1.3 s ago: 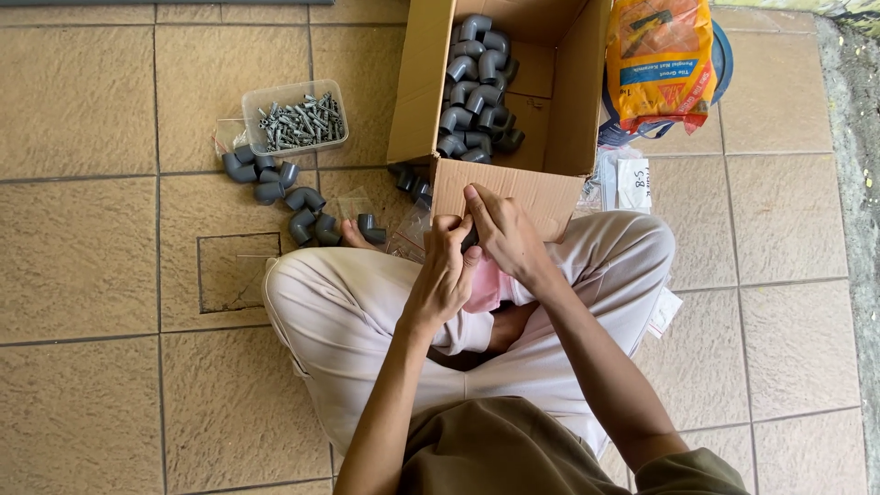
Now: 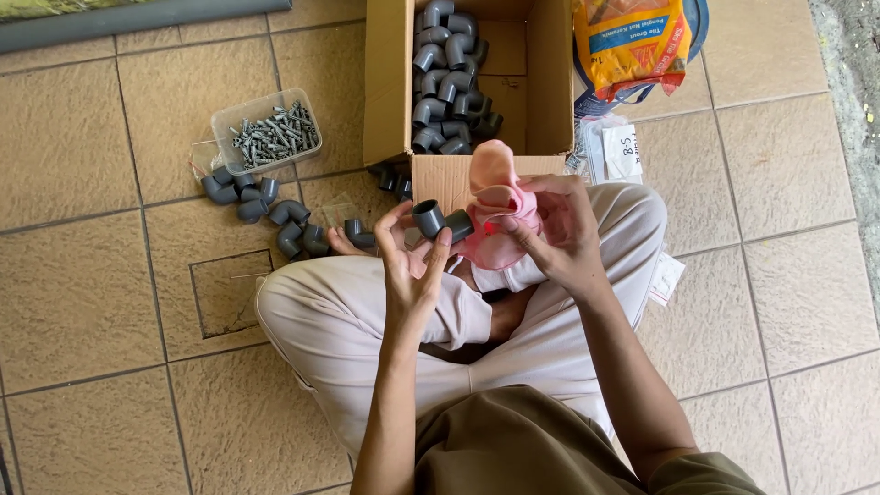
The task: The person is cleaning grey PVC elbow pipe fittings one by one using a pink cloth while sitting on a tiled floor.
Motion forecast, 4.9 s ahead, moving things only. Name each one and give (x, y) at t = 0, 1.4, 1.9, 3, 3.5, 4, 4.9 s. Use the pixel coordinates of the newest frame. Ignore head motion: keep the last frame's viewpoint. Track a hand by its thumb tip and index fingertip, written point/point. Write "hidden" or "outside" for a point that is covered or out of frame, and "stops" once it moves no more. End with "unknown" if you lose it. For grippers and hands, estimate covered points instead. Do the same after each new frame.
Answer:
pink cloth: (500, 213) (475, 256) (481, 218) (447, 227) (453, 235) (470, 229) (463, 227)
grey PVC elbow fitting: (441, 221) (457, 234) (445, 228) (444, 257) (433, 254) (451, 234) (442, 224)
left hand: (446, 233)/(407, 204) (468, 256)/(442, 194) (456, 242)/(444, 223) (424, 244)/(427, 228) (444, 248)/(438, 235) (450, 250)/(443, 234) (444, 245)/(439, 235)
right hand: (504, 225)/(528, 184) (477, 184)/(463, 223) (481, 205)/(475, 184) (465, 237)/(445, 223) (474, 236)/(444, 227) (488, 202)/(459, 193) (478, 201)/(451, 187)

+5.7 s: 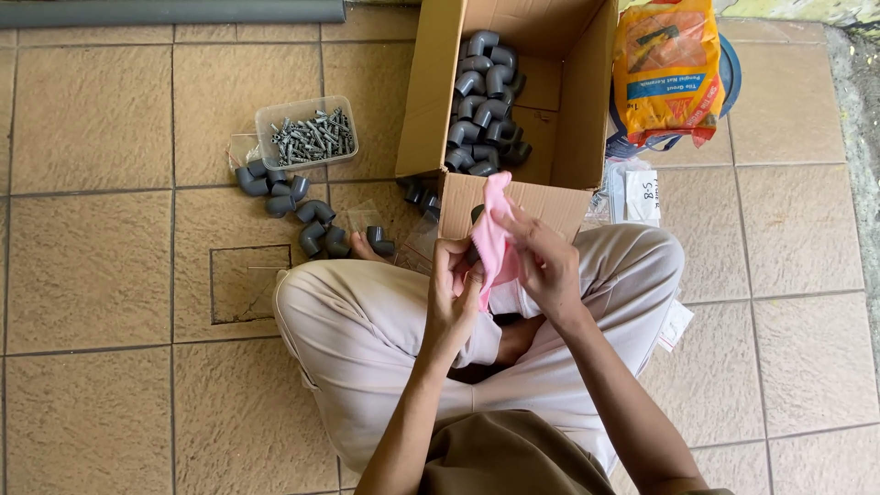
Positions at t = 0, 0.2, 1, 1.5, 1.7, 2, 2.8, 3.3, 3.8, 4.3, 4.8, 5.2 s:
pink cloth: (494, 237) (474, 257) (511, 215) (487, 197) (473, 233) (480, 225) (496, 177) (496, 177) (496, 177) (473, 204) (484, 197) (504, 236)
grey PVC elbow fitting: (477, 227) (469, 214) (466, 238) (464, 201) (474, 194) (484, 173) (494, 219) (505, 240) (489, 239) (434, 241) (430, 230) (459, 217)
left hand: (484, 264)/(479, 255) (467, 278)/(464, 253) (454, 253)/(462, 244) (452, 217)/(454, 204) (458, 208)/(461, 196) (487, 195)/(475, 175) (490, 237)/(474, 205) (522, 263)/(511, 230) (514, 256)/(490, 210) (471, 251)/(420, 230) (454, 238)/(424, 217) (461, 218)/(456, 210)
right hand: (520, 230)/(493, 213) (503, 244)/(472, 244) (543, 191)/(524, 191) (476, 178)/(481, 135) (481, 189)/(489, 158) (483, 197)/(489, 164) (501, 233)/(507, 192) (529, 221)/(491, 235) (508, 209)/(483, 242) (481, 180)/(482, 184) (518, 184)/(516, 184) (496, 225)/(502, 195)

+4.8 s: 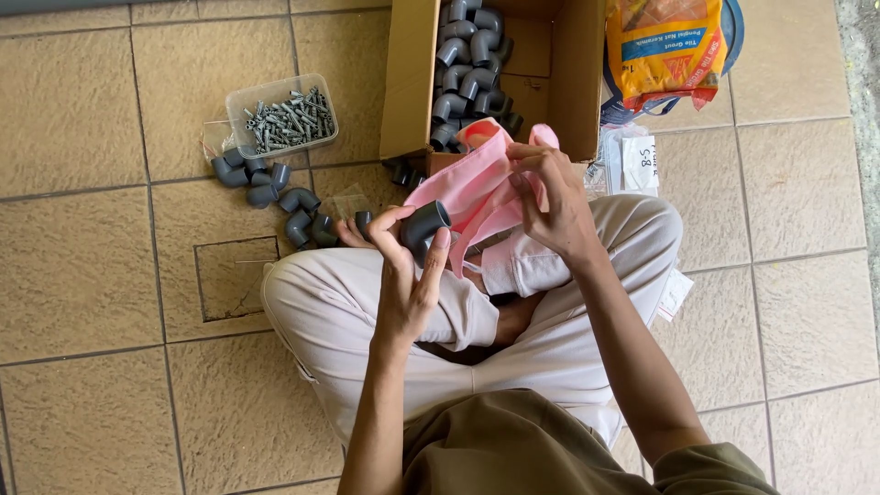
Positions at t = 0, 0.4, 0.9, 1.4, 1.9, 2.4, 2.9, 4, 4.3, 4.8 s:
pink cloth: (478, 186) (500, 227) (495, 247) (486, 264) (509, 323) (489, 250) (501, 283) (505, 291) (529, 226) (518, 236)
grey PVC elbow fitting: (422, 227) (452, 211) (463, 237) (450, 249) (475, 243) (462, 245) (463, 254) (474, 255) (461, 236) (450, 240)
left hand: (448, 235)/(415, 213) (455, 213)/(449, 202) (459, 235)/(461, 220) (438, 239)/(443, 236) (493, 262)/(489, 234) (445, 226)/(468, 212) (452, 242)/(455, 274) (492, 311)/(485, 225) (484, 228)/(460, 238) (434, 247)/(438, 216)
right hand: (514, 170)/(511, 171) (492, 217)/(497, 184) (483, 270)/(487, 221) (482, 264)/(471, 248) (495, 251)/(501, 268) (493, 270)/(489, 252) (485, 291)/(494, 277) (495, 271)/(506, 271) (501, 263)/(489, 258) (519, 266)/(511, 239)

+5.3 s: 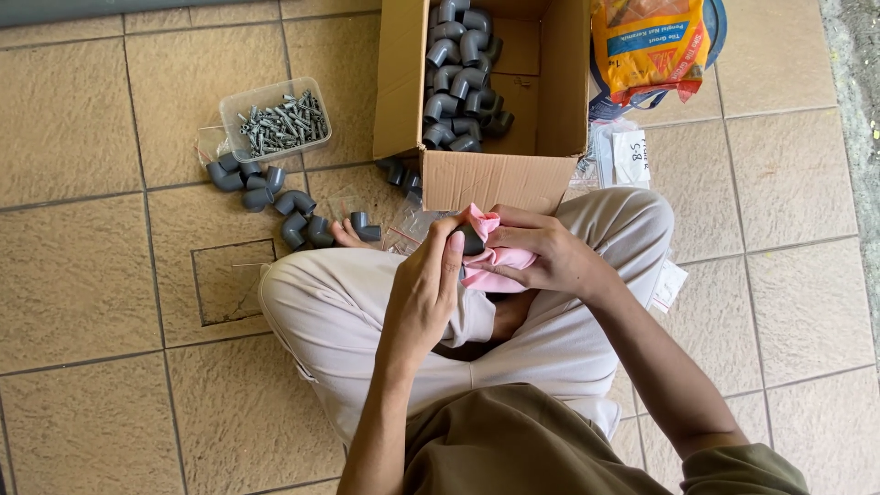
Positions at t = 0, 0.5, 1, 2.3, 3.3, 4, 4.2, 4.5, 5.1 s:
pink cloth: (495, 261) (497, 266) (502, 293) (533, 158) (509, 177) (535, 154) stops
grey PVC elbow fitting: (467, 241) (464, 237) (462, 253) (464, 224) (462, 213) (471, 194) (464, 203) (480, 202) (467, 202)
left hand: (459, 240)/(473, 218) (390, 228)/(411, 206) (463, 269)/(462, 227) (470, 229)/(463, 204) (467, 217)/(461, 198) (473, 221)/(468, 180) (458, 225)/(450, 178) (486, 237)/(462, 189) (477, 231)/(447, 187)
right hand: (485, 265)/(480, 253) (484, 272)/(491, 264) (480, 276)/(508, 282) (504, 168)/(520, 135) (493, 168)/(513, 149) (491, 214)/(498, 170) (486, 215)/(500, 186) (493, 195)/(489, 168) (473, 198)/(464, 167)

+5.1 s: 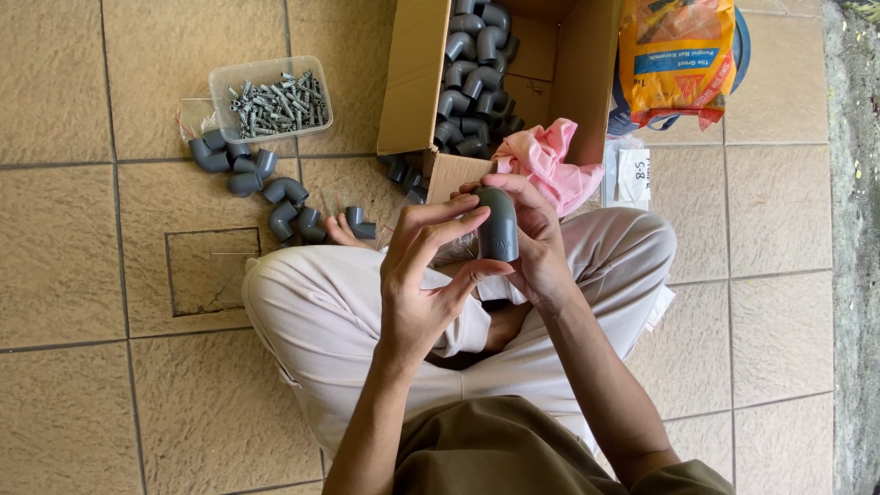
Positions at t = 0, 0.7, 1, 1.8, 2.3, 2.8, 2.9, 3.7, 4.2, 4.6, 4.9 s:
grey PVC elbow fitting: (496, 223) (495, 214) (491, 207) (500, 153) (479, 114) (450, 113) (448, 120) (460, 121) stops
left hand: (512, 259)/(485, 210) (512, 247)/(485, 188) (492, 245)/(482, 209) (447, 215)/(443, 189) (479, 134)/(478, 114) (500, 125)/(471, 141) (507, 117)/(478, 133) (384, 189)/(364, 175) (295, 213)/(290, 177) (292, 195)/(296, 178) (304, 195)/(309, 185)
right hand: (497, 214)/(487, 177) (505, 205)/(497, 166) (508, 213)/(512, 153) (502, 164)/(511, 124) (484, 114)/(479, 91) (471, 107)/(469, 79) (468, 112)/(466, 82) (435, 156)/(432, 148) (338, 247)/(313, 207) (359, 247)/(347, 213) (368, 238)/(357, 208)

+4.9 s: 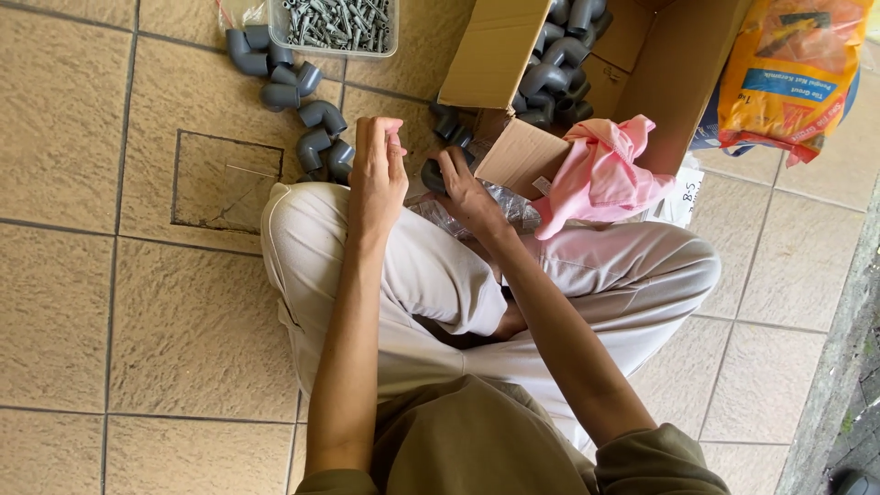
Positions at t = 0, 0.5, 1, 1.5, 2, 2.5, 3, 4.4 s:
grey PVC elbow fitting: (435, 176) (469, 202) (557, 254) (655, 302) (658, 323) (616, 297) (625, 319) (671, 326)
left hand: (393, 134)/(402, 125) (440, 154)/(446, 140) (562, 273)/(559, 232) (662, 361)/(667, 310) (632, 336)/(626, 310) (615, 323)/(602, 253) (611, 322)/(603, 288) (666, 355)/(675, 281)
right hand: (428, 195)/(426, 159) (455, 214)/(461, 175) (531, 279)/(563, 224) (608, 302)/(653, 252) (615, 359)/(646, 260) (585, 315)/(623, 257) (584, 350)/(639, 287) (644, 354)/(654, 270)

